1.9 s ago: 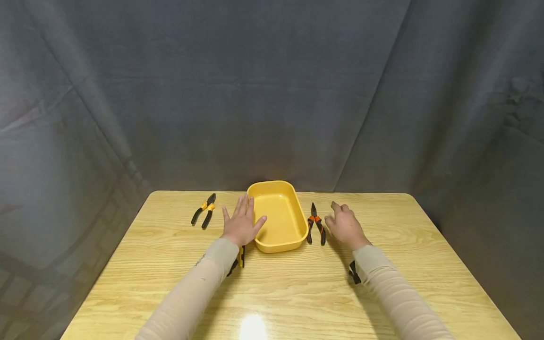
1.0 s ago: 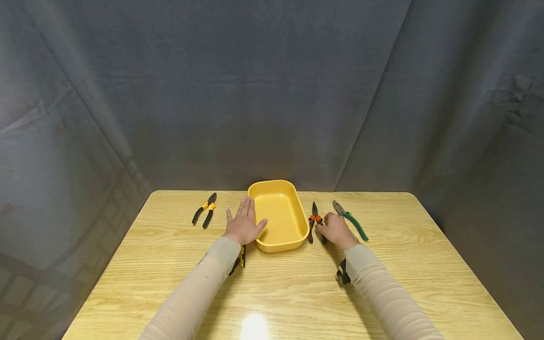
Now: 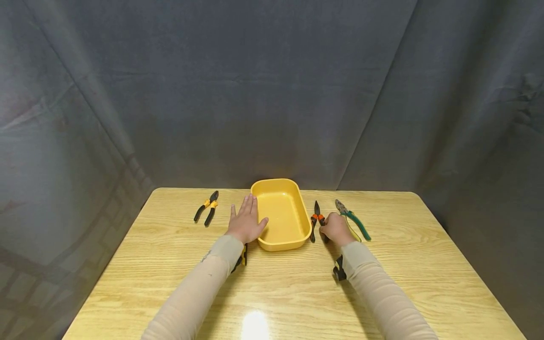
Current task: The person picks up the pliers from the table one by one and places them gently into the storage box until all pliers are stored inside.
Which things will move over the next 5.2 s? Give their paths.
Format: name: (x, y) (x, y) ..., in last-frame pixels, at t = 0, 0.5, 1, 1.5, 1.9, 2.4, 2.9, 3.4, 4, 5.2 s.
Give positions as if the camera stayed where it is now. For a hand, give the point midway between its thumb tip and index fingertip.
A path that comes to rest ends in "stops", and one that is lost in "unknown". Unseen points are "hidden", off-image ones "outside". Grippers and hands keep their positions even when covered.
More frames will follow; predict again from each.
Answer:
black and orange long-nose pliers: (318, 218) (319, 219) (319, 219) (319, 219) (318, 219) (319, 219) (318, 219) (318, 219) (318, 217) (322, 207)
right hand: (330, 231) (330, 231) (330, 231) (322, 228) (322, 225) (322, 225) (323, 224) (322, 225) (322, 222) (327, 212)

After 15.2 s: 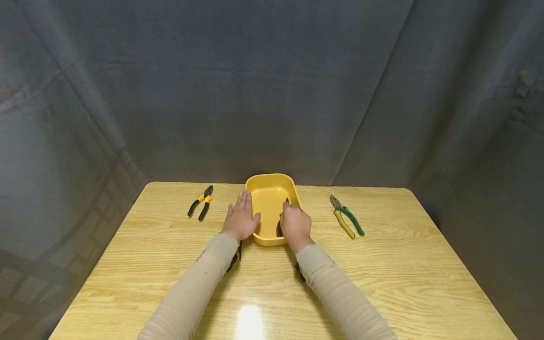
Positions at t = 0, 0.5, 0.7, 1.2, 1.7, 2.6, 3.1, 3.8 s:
right hand: (287, 214) (286, 210) (286, 209) (286, 208) (290, 206) (303, 205) (311, 205) (325, 207)

